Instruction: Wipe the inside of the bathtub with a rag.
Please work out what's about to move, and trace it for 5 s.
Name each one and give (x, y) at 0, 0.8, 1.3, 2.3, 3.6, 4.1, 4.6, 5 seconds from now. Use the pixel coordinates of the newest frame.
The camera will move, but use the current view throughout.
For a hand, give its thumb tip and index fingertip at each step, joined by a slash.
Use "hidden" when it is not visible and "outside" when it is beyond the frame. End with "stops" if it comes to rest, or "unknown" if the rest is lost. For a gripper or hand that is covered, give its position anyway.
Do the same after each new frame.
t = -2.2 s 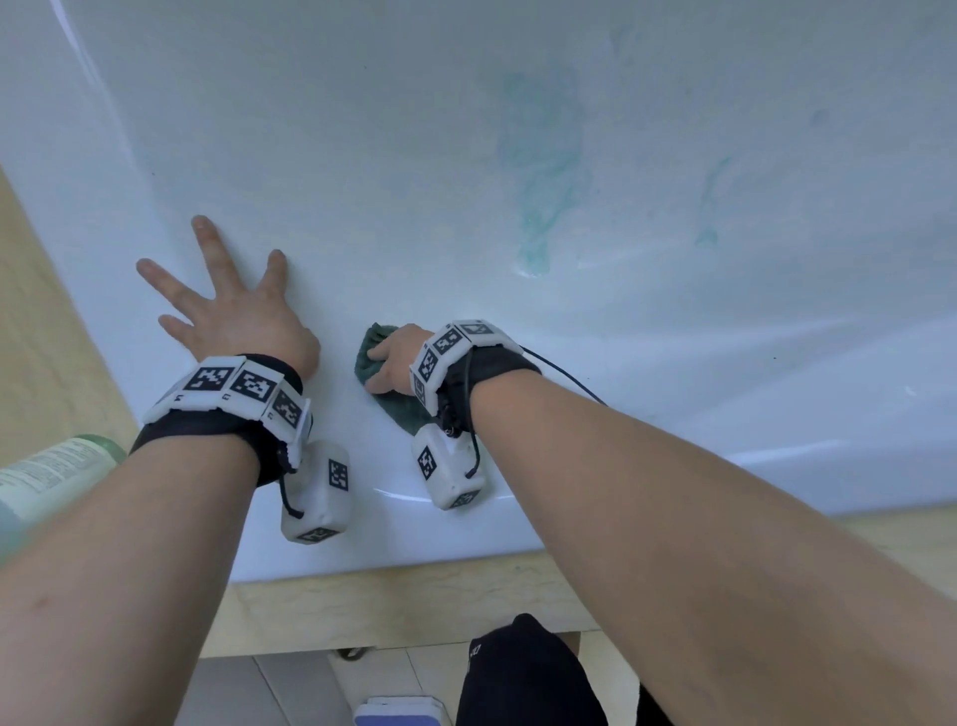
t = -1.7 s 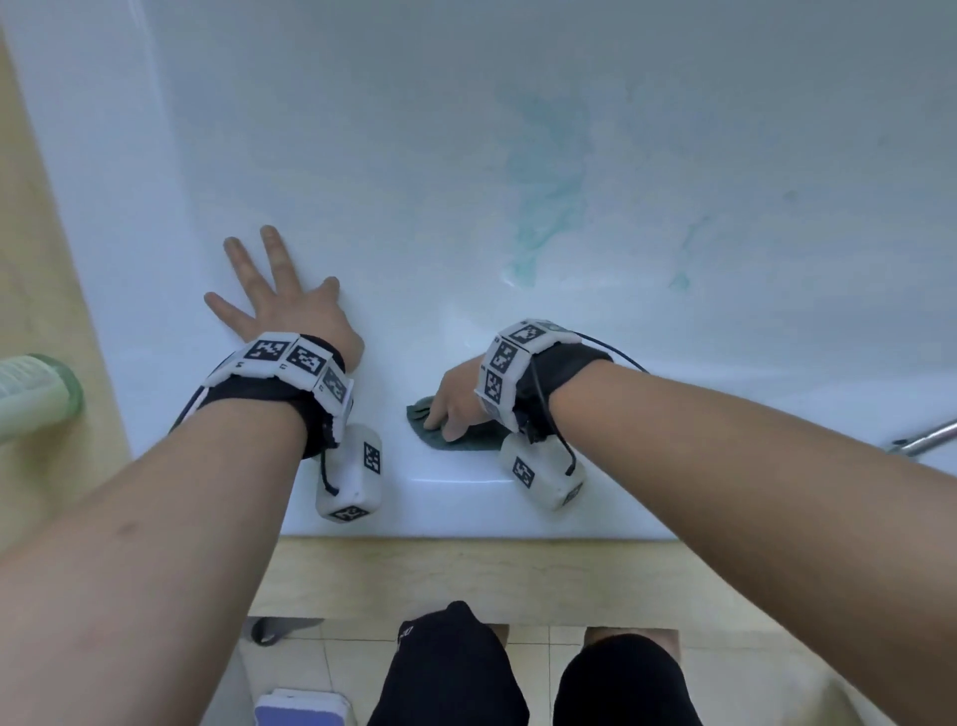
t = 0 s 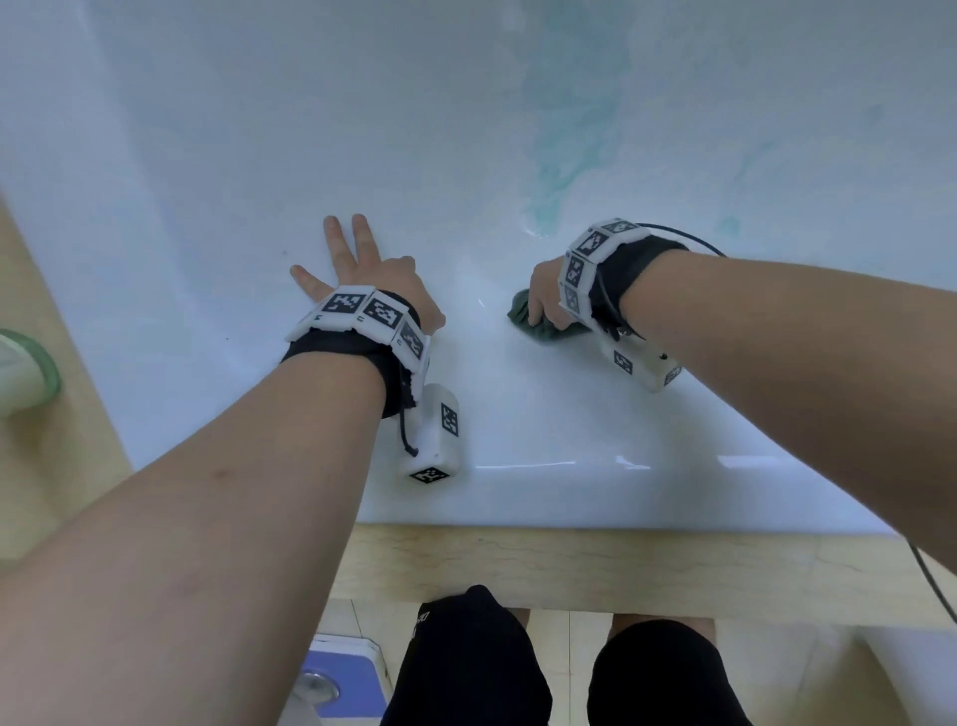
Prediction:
dark green rag: hidden hidden (481, 409) (834, 380) outside outside outside outside
left hand: (427, 321)/(406, 273) (307, 263)/(305, 201) (324, 308)/(311, 247) (720, 456)/(663, 401) outside outside outside outside

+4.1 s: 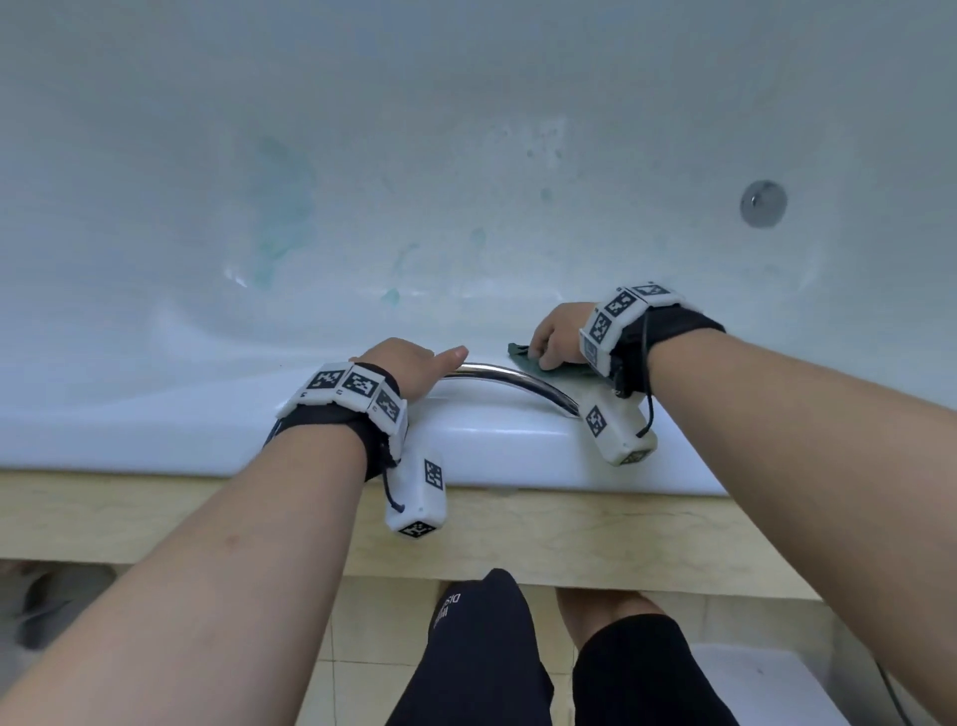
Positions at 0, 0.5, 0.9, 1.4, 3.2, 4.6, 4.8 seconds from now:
dark green rag: (541, 362) (560, 350) (512, 345) (539, 350) (860, 397) outside outside
left hand: (464, 347)/(431, 366) (466, 355)/(428, 348) (449, 358)/(410, 344) (515, 361)/(472, 350) (837, 400)/(759, 379) outside/(938, 235) outside
right hand: (545, 357)/(535, 353) (560, 348)/(553, 341) (515, 329)/(495, 329) (545, 331)/(522, 329) (887, 404)/(861, 396) outside/(956, 264) outside

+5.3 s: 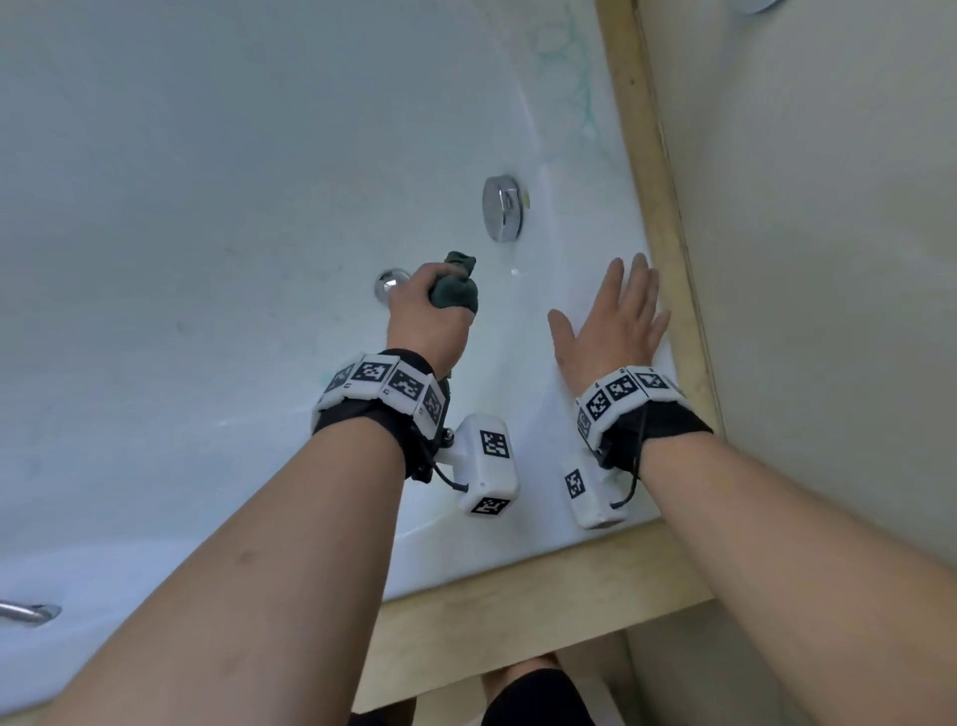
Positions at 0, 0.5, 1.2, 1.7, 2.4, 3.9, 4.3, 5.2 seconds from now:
dark green rag: (455, 287) (546, 208) (599, 126) (599, 151) (546, 72) (550, 26) (556, 35) (541, 20)
left hand: (463, 313)/(471, 274) (545, 238)/(544, 183) (598, 158)/(608, 141) (593, 185)/(608, 170) (542, 109)/(558, 90) (564, 68)/(573, 41) (564, 76)/(576, 46) (544, 60)/(553, 19)
right hand: (560, 310)/(622, 262) (547, 289)/(626, 242) (549, 287)/(629, 241) (538, 291)/(620, 226) (541, 223)/(622, 171) (530, 232)/(630, 167) (530, 232)/(627, 161) (535, 180)/(564, 96)

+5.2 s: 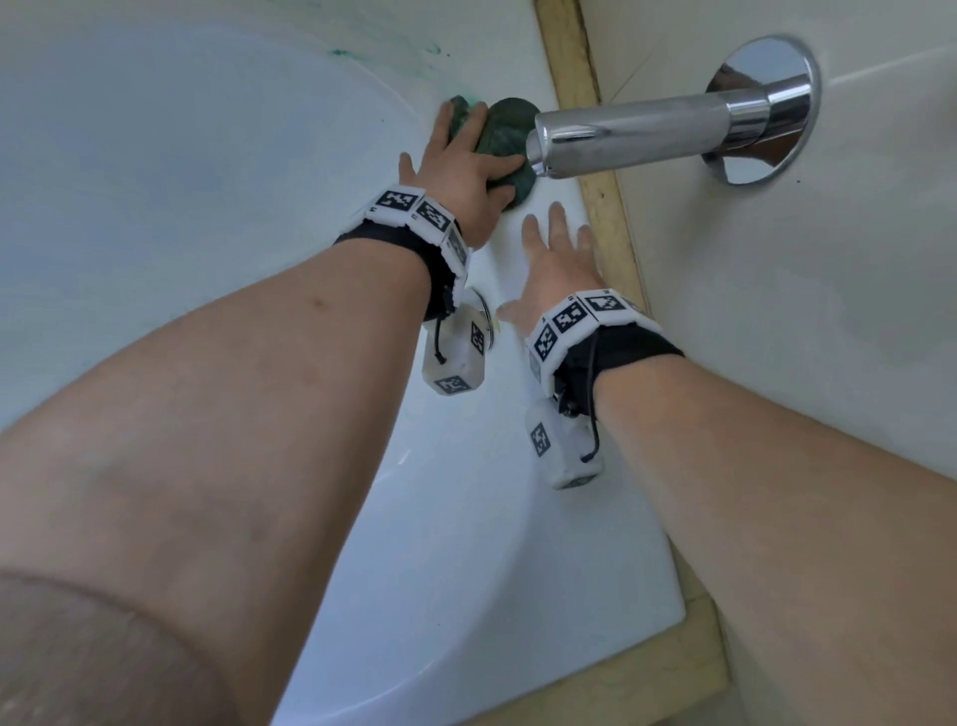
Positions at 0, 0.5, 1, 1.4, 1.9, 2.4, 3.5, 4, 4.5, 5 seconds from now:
dark green rag: (502, 142) (499, 112) (515, 120) (439, 35) (455, 54) (451, 50) (455, 59) (353, 8) (372, 18) outside
left hand: (508, 185)/(515, 136) (497, 155)/(515, 134) (511, 158)/(530, 143) (452, 86)/(467, 65) (467, 104)/(477, 76) (451, 121)/(456, 75) (462, 114)/(466, 67) (379, 58)/(371, 11) (394, 72)/(390, 22) (280, 10)/outside
right hand: (505, 307)/(532, 214) (491, 294)/(521, 196) (496, 291)/(522, 203) (494, 292)/(521, 206) (493, 290)/(522, 205) (493, 287)/(528, 223) (484, 280)/(527, 208) (485, 281)/(524, 185) (483, 240)/(483, 145) (470, 205)/(466, 105)

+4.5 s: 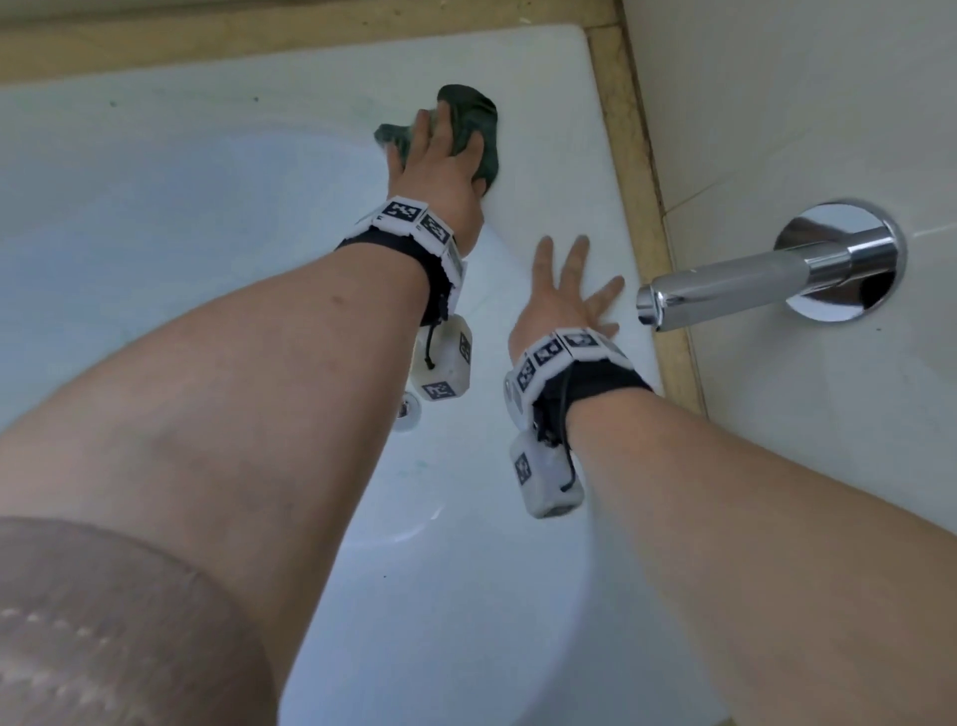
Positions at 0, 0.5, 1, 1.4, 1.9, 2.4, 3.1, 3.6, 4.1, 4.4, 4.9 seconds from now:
dark green rag: (458, 132) (353, 82) (353, 78) (399, 100) (246, 82) (256, 92) (261, 94) (126, 102) (131, 99) (134, 100) (15, 118)
left hand: (474, 179)/(471, 133) (377, 125)/(376, 83) (378, 122)/(378, 82) (416, 148)/(427, 104) (283, 129)/(275, 84) (292, 140)/(286, 81) (294, 145)/(287, 83) (175, 140)/(155, 92) (173, 142)/(159, 90) (181, 141)/(163, 85) (66, 154)/(44, 108)
right hand: (547, 331)/(551, 244) (535, 297)/(536, 207) (442, 194)/(472, 127) (446, 195)/(474, 125) (445, 199)/(474, 123) (443, 197)/(473, 119) (442, 200)/(473, 118) (416, 185)/(453, 103) (245, 139)/(235, 60) (250, 140)/(238, 59) (249, 146)/(237, 57)

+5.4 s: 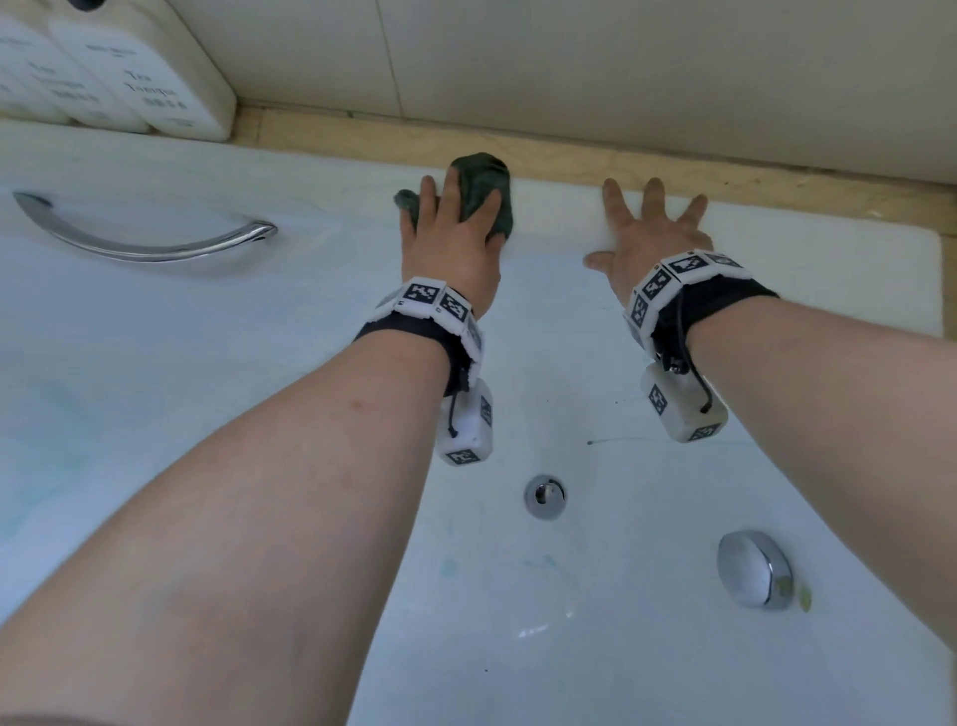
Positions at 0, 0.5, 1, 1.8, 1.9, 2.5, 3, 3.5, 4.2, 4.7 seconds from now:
dark green rag: (471, 193) (385, 182) (390, 180) (359, 180) (380, 183) (379, 179) (384, 178) (215, 167) stops
left hand: (496, 229)/(490, 188) (411, 215)/(407, 177) (414, 216)/(417, 174) (381, 219)/(383, 176) (405, 221)/(407, 179) (402, 218)/(404, 176) (404, 215)/(411, 174) (243, 205)/(243, 162) stops
right hand: (587, 256)/(610, 184) (483, 248)/(508, 173) (455, 243)/(472, 169) (457, 247)/(475, 170) (456, 244)/(476, 169) (454, 243)/(474, 165) (430, 245)/(469, 166) (431, 251)/(471, 170) (319, 232)/(342, 150) (305, 227)/(340, 146)

